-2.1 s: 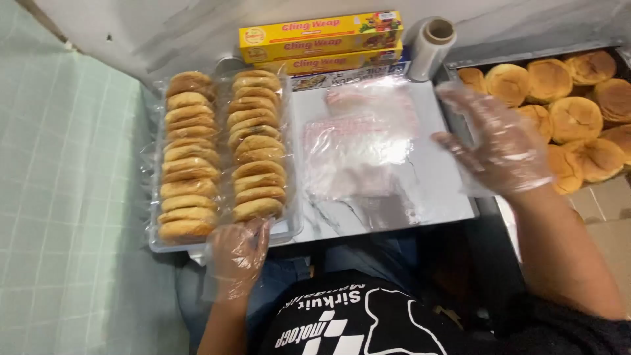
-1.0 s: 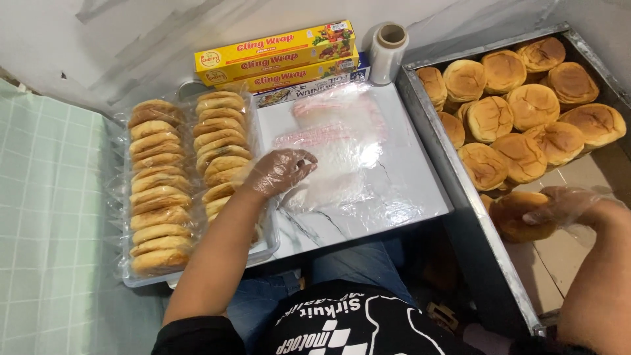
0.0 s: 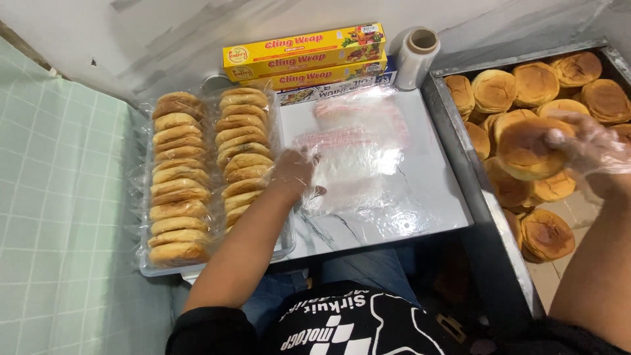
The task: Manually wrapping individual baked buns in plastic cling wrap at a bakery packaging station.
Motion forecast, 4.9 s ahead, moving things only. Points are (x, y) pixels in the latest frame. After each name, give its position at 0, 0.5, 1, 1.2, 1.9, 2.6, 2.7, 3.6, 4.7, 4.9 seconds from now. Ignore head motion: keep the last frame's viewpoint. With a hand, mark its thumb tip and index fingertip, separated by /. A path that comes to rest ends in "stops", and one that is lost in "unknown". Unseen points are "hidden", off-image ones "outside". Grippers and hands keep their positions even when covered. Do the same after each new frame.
round golden bun with dark centre: (533, 148) (547, 171) stops
clear plastic bag: (340, 171) (340, 171) (340, 171) (339, 169) (338, 172) (337, 151) (336, 139) (342, 179) (348, 180) (351, 179)
left hand: (327, 194)/(319, 156) (328, 194)/(316, 165) (325, 189)/(320, 162) (319, 190)/(317, 165) (326, 182)/(311, 167) (313, 131)/(309, 118) (292, 123)/(291, 111) (325, 173)/(334, 151) (342, 169)/(346, 167) (349, 183)/(355, 173)
right hand: (545, 133)/(551, 117) (562, 154)/(579, 150) (353, 192)/(341, 175) (349, 209)/(341, 186) (349, 203)/(339, 188) (355, 149)/(352, 147) (373, 134)/(371, 132) (346, 177)/(348, 149) (345, 190)/(339, 182) (345, 191)/(340, 188)

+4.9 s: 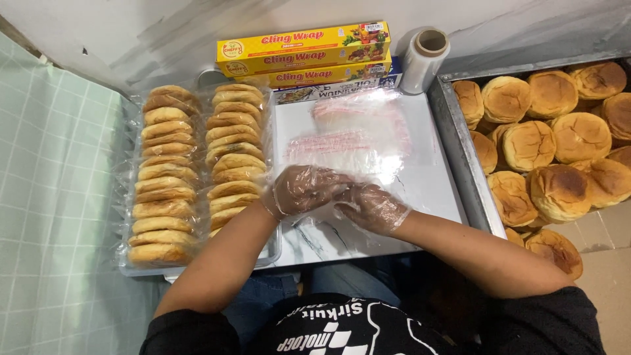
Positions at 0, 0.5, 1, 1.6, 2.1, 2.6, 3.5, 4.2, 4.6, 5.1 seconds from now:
round golden bun with dark centre: (561, 191) (561, 191) (561, 191) (558, 193) (558, 195) (502, 196) (357, 162) (358, 178) (342, 183) (311, 146)
clear plastic bag: (340, 189) (337, 187) (336, 184) (335, 185) (332, 187) (331, 185) (353, 172) (357, 182) (345, 188) (321, 160)
left hand: (337, 194)/(345, 184) (349, 207)/(358, 194) (329, 164)/(337, 154) (323, 163)/(330, 143) (323, 164)/(328, 145) (323, 163)/(329, 142) (351, 217)/(375, 196) (337, 162)/(344, 142) (333, 180)/(345, 173) (306, 145)/(309, 130)
right hand: (336, 199)/(331, 195) (337, 209)/(329, 187) (336, 205)/(328, 189) (548, 203)/(581, 205) (542, 214)/(556, 212) (499, 209)/(503, 171) (377, 184)/(374, 171) (381, 186)/(371, 161) (367, 192)/(364, 161) (354, 203)/(369, 153)

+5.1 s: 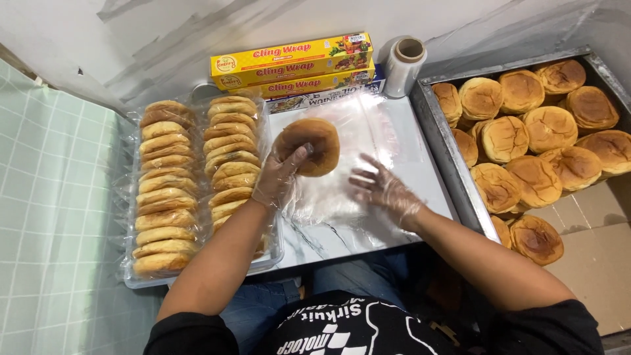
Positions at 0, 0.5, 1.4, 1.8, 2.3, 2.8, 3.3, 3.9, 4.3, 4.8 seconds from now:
round golden bun with dark centre: (308, 147) (345, 184) (340, 201) (332, 183) (337, 196) (336, 193) (336, 196) (334, 197) (331, 196) (352, 169)
clear plastic bag: (317, 160) (348, 184) (341, 197) (337, 189) (339, 201) (339, 199) (338, 198) (336, 198) (332, 197) (353, 172)
left hand: (302, 147)/(304, 132) (337, 185)/(323, 157) (309, 202)/(311, 198) (313, 213)/(320, 216) (331, 238)/(324, 239) (328, 222)/(332, 226) (318, 212)/(314, 220) (315, 211)/(312, 209) (312, 206)/(309, 203) (330, 223)/(277, 189)
right hand: (351, 198)/(361, 152) (389, 174)/(360, 155) (370, 184)/(368, 178) (375, 185)/(374, 183) (375, 215)/(372, 212) (370, 194)/(369, 197) (362, 185)/(362, 194) (356, 193)/(357, 179) (337, 213)/(327, 197) (358, 178)/(355, 157)

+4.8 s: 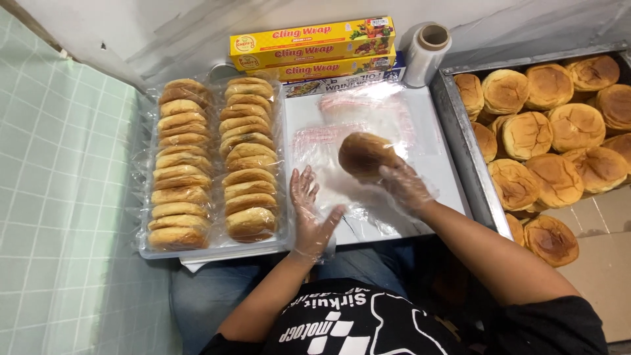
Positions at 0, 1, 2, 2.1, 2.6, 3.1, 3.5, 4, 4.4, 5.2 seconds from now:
round golden bun with dark centre: (367, 157) (344, 239) (234, 235) (231, 236) (248, 223) (251, 224) (254, 224) (256, 222) stops
clear plastic bag: (367, 160) (344, 242) (236, 234) (233, 234) (250, 224) (253, 225) (256, 224) (258, 223) stops
left hand: (341, 208)/(291, 171) (350, 246)/(350, 233) (239, 248)/(246, 215) (228, 257)/(229, 218) (252, 237)/(258, 211) (262, 243)/(259, 218) (262, 230)/(264, 205) (274, 219)/(268, 195) (284, 239)/(275, 207) (291, 235)/(261, 186)
right hand: (372, 165)/(371, 145) (368, 217)/(364, 212) (379, 171)/(378, 172) (375, 174)/(374, 174) (374, 176)/(375, 179) (374, 175)/(372, 180) (372, 174)/(372, 178) (370, 176)/(370, 180) (369, 180)/(369, 183) (374, 178)/(375, 176)

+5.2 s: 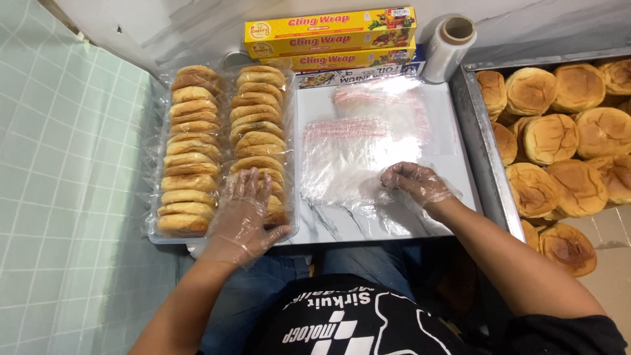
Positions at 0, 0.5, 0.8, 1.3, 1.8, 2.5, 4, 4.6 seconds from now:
clear plastic bag: (344, 162) (349, 162) (348, 161) (349, 161) (351, 163) (373, 136) (358, 181) (363, 180)
left hand: (296, 231)/(268, 179) (356, 214)/(360, 173) (352, 211)/(363, 174) (348, 206)/(358, 177) (352, 188)/(349, 184) (365, 132)/(363, 125) (323, 203)/(330, 196) (330, 206)/(339, 199)
right hand: (385, 176)/(386, 174) (372, 204)/(368, 186) (373, 197)/(368, 185) (378, 196)/(372, 187) (382, 193)/(374, 186) (409, 150)/(434, 115) (392, 182)/(388, 152) (385, 197)/(386, 147)

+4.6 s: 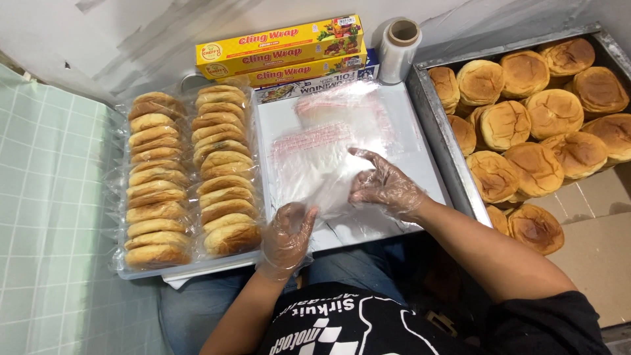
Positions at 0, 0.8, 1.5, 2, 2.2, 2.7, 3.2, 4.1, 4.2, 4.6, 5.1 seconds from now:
clear plastic bag: (333, 185) (322, 196) (326, 191) (321, 191) (322, 191) (321, 193) (324, 192) (325, 184) (320, 175) (322, 189) (359, 221)
round golden bun: (536, 228) (536, 228) (536, 228) (536, 228) (536, 228) (536, 228) (536, 228) (536, 228) (536, 228) (547, 228) (521, 206)
left hand: (305, 216)/(312, 207) (341, 223)/(336, 206) (317, 213)/(326, 209) (346, 222)/(329, 196) (332, 216)/(331, 206) (326, 208)/(333, 206) (340, 214)/(342, 216) (297, 201)/(312, 176) (294, 191)/(307, 166) (306, 197)/(320, 177) (339, 220)/(361, 200)
right hand: (353, 201)/(350, 151) (352, 194)/(327, 185) (347, 206)/(332, 199) (347, 214)/(325, 201) (347, 214)/(324, 200) (340, 207)/(325, 193) (325, 226)/(324, 205) (561, 211)/(570, 204) (540, 220)/(547, 216) (566, 198)/(567, 185) (468, 222)/(462, 188)

